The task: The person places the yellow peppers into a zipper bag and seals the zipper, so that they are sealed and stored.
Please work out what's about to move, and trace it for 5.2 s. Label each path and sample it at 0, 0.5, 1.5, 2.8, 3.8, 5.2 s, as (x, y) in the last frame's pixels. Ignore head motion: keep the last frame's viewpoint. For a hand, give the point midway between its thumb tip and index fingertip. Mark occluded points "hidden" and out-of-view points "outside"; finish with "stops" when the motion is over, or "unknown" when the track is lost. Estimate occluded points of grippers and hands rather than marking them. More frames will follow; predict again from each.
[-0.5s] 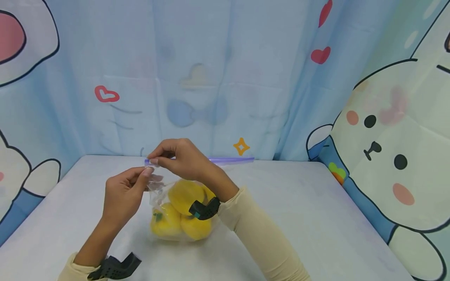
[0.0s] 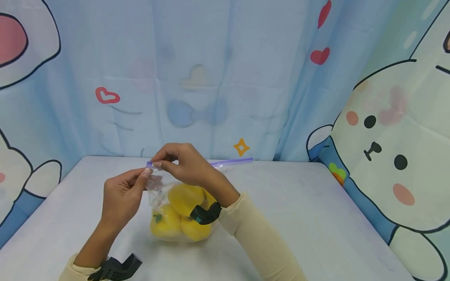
clear zipper bag of yellow peppers: (187, 202) (185, 203) (182, 202) (176, 200) (178, 198) (180, 193)
left hand: (166, 170) (166, 170) (158, 167) (149, 164) (148, 165) (169, 180)
right hand: (170, 164) (172, 165) (198, 162) (234, 159) (248, 158) (219, 185)

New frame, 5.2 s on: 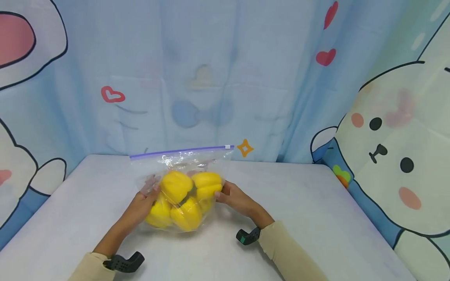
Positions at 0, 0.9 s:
clear zipper bag of yellow peppers: (184, 193) (192, 199)
left hand: (173, 180) (181, 185)
right hand: (223, 185) (232, 187)

